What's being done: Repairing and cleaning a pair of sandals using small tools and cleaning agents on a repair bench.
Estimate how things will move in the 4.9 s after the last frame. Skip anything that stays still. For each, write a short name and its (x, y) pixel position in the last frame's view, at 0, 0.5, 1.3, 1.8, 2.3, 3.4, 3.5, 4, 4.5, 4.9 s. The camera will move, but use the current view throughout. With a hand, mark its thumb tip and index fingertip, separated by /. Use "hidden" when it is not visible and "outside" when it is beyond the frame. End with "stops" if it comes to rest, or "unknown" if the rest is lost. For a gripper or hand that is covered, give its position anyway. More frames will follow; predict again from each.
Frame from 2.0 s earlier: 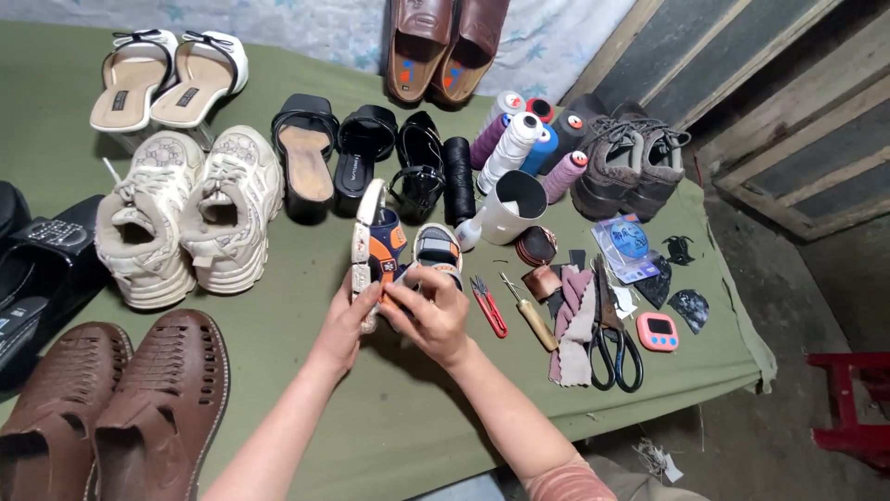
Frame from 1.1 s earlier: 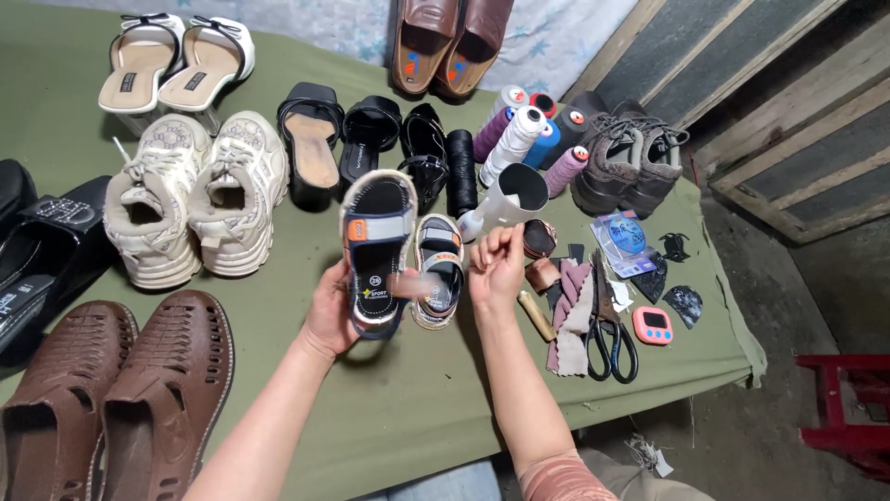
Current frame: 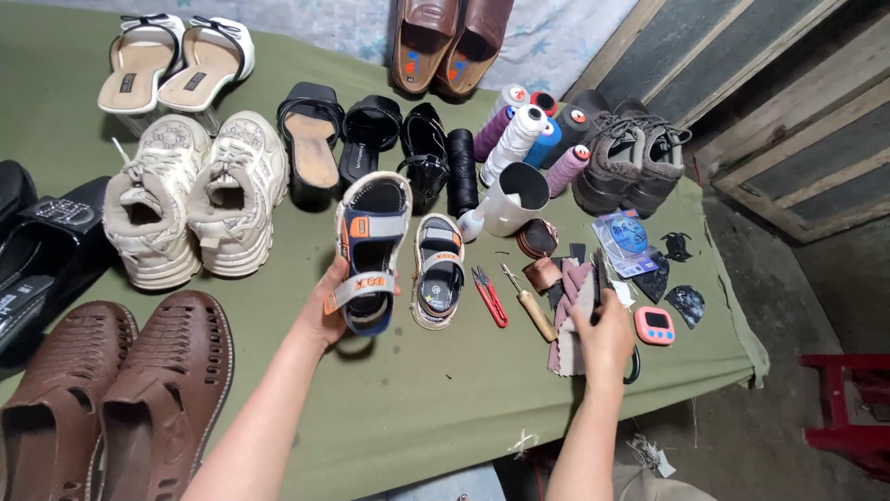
navy, grey and orange child's sandal: (373, 252) (395, 292) (397, 293) (381, 277) (382, 280) (400, 303) (398, 303) (404, 301) (411, 299) (396, 285)
pink and grey cleaning cloth: (573, 312) (490, 265) (466, 256) (386, 262) (397, 304) (454, 297) (453, 299) (451, 298) (453, 302) (437, 313)
left hand: (347, 255)/(380, 251) (403, 330)/(411, 288) (410, 325)/(409, 296) (387, 288)/(393, 276) (369, 262)/(385, 300) (396, 285)/(399, 314) (395, 286)/(398, 313) (407, 287)/(399, 313) (423, 298)/(413, 311) (395, 267)/(397, 296)
right hand: (578, 306)/(599, 290) (534, 272)/(519, 257) (487, 248)/(482, 231) (406, 277)/(392, 267) (417, 301)/(397, 302) (451, 240)/(452, 235) (457, 237)/(455, 240) (446, 245)/(457, 239) (458, 250)/(461, 254) (426, 321)/(433, 321)

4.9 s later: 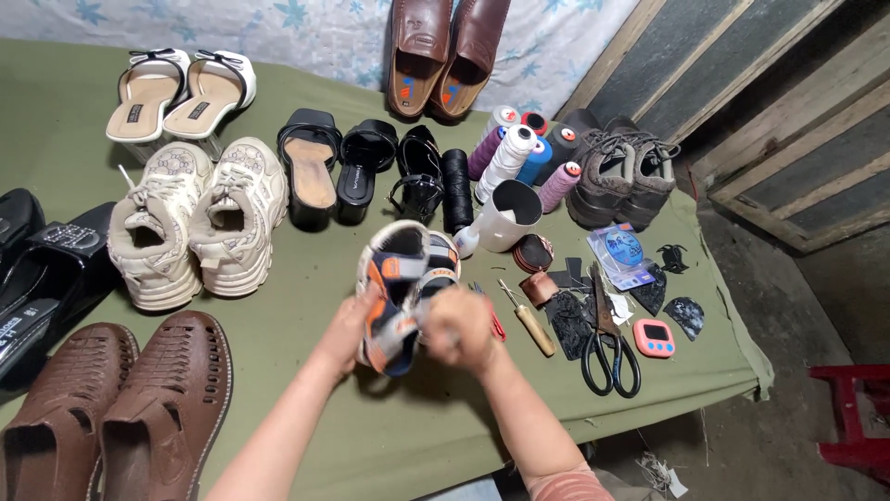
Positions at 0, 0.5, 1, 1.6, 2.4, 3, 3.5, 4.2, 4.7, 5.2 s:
navy, grey and orange child's sandal: (394, 296) (376, 286) (389, 297) (388, 296) (393, 305) (397, 307) (399, 311) (390, 305) (389, 306) (403, 322)
pink and grey cleaning cloth: (431, 320) (428, 381) stops
red thread snips: (492, 317) (484, 299) (506, 282) (440, 243) (472, 308) (472, 308) (472, 308) (469, 310) (496, 290) (464, 294)
left hand: (393, 279)/(395, 307) (342, 269)/(394, 283) (362, 275)/(408, 286) (365, 273)/(406, 279) (374, 277)/(401, 281) (383, 280)/(401, 283) (384, 284)/(406, 291) (372, 274)/(401, 288) (378, 279)/(405, 293) (394, 286)/(415, 301)
right hand: (423, 331)/(430, 331) (482, 304)/(491, 291) (495, 290)/(500, 267) (436, 253)/(440, 223) (458, 268)/(467, 251) (497, 248)/(494, 263) (501, 247)/(498, 257) (472, 305)/(476, 290) (493, 292)/(499, 275) (462, 293)/(470, 271)

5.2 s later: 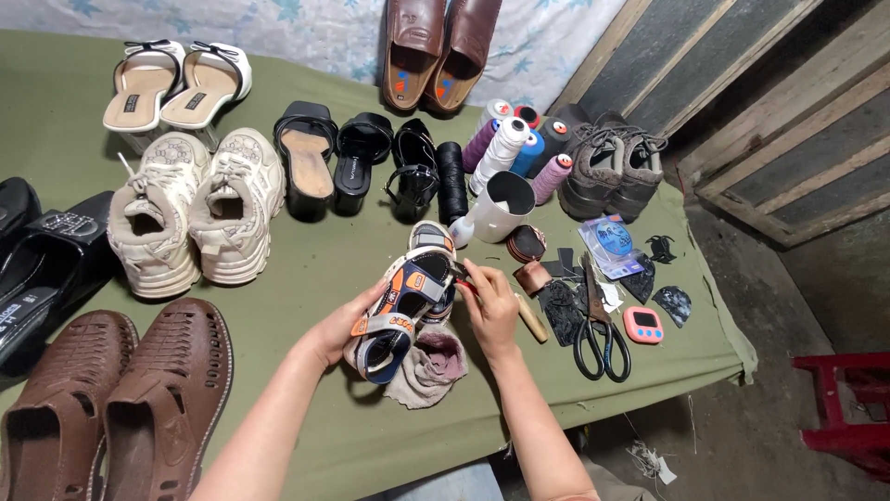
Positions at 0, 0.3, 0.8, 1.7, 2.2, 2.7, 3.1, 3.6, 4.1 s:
navy, grey and orange child's sandal: (402, 310) (398, 307) (381, 292) (369, 277) (373, 279) (353, 264) (374, 287) (381, 292) (379, 281)
pink and grey cleaning cloth: (428, 367) (428, 367) (421, 378) (432, 291) (396, 304) (392, 395) stops
red thread snips: (463, 280) (477, 276) (480, 297) stops
wooden-handled awl: (530, 315) (530, 315) (530, 315) (530, 315) (530, 315) (530, 315) (514, 299) (451, 275) (445, 262)
left hand: (393, 275)/(413, 291) (388, 271)/(408, 287) (368, 260)/(402, 277) (345, 252)/(391, 265) (346, 249)/(382, 254) (320, 244)/(373, 244) (346, 259)/(392, 262) (353, 261)/(389, 256) (391, 315)/(384, 250)
right hand: (459, 283)/(466, 261) (474, 282)/(480, 264) (426, 356)/(424, 343) (441, 255)/(439, 251) (399, 284)/(380, 274) (425, 338)/(420, 312) (519, 309)/(526, 294) (456, 285)/(452, 261) (436, 274)/(435, 264)

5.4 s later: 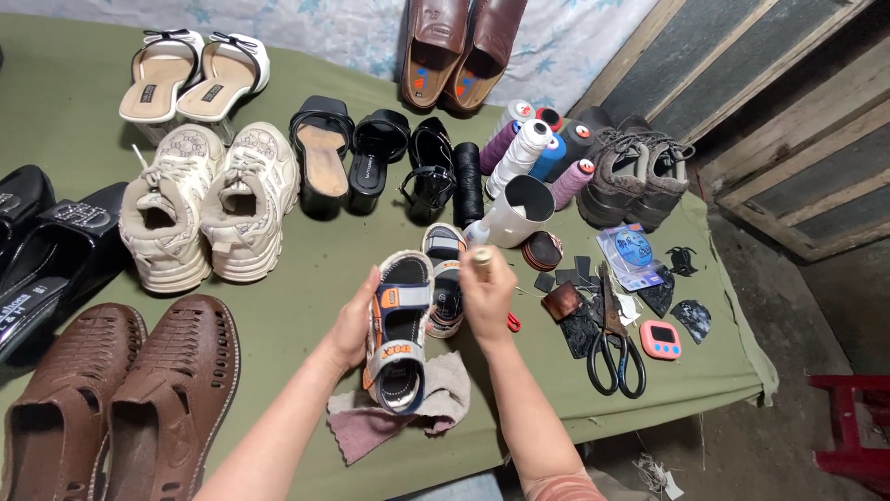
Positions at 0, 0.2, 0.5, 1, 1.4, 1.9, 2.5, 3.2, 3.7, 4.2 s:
navy, grey and orange child's sandal: (400, 330) (388, 312) (383, 306) (391, 308) (389, 309) (391, 314) (386, 321) (391, 315) stops
wooden-handled awl: (481, 260) (500, 259) (431, 291) (425, 296) (423, 298) (421, 298) (417, 292) (416, 299) (418, 306) (423, 310)
left hand: (381, 275)/(421, 283) (369, 273)/(400, 265) (369, 293)/(390, 246) (377, 303)/(401, 252) (373, 310)/(397, 254) (364, 308)/(395, 254) (345, 265)/(381, 259) (363, 285)/(395, 257) (379, 326)/(401, 265) (381, 327)/(404, 267)
right hand: (465, 254)/(464, 257) (488, 257)/(479, 255) (430, 298)/(425, 271) (424, 307)/(423, 271) (425, 308)/(422, 273) (422, 309)/(419, 273) (421, 305)/(411, 273) (417, 308)/(410, 274) (419, 321)/(416, 288) (419, 320)/(421, 289)

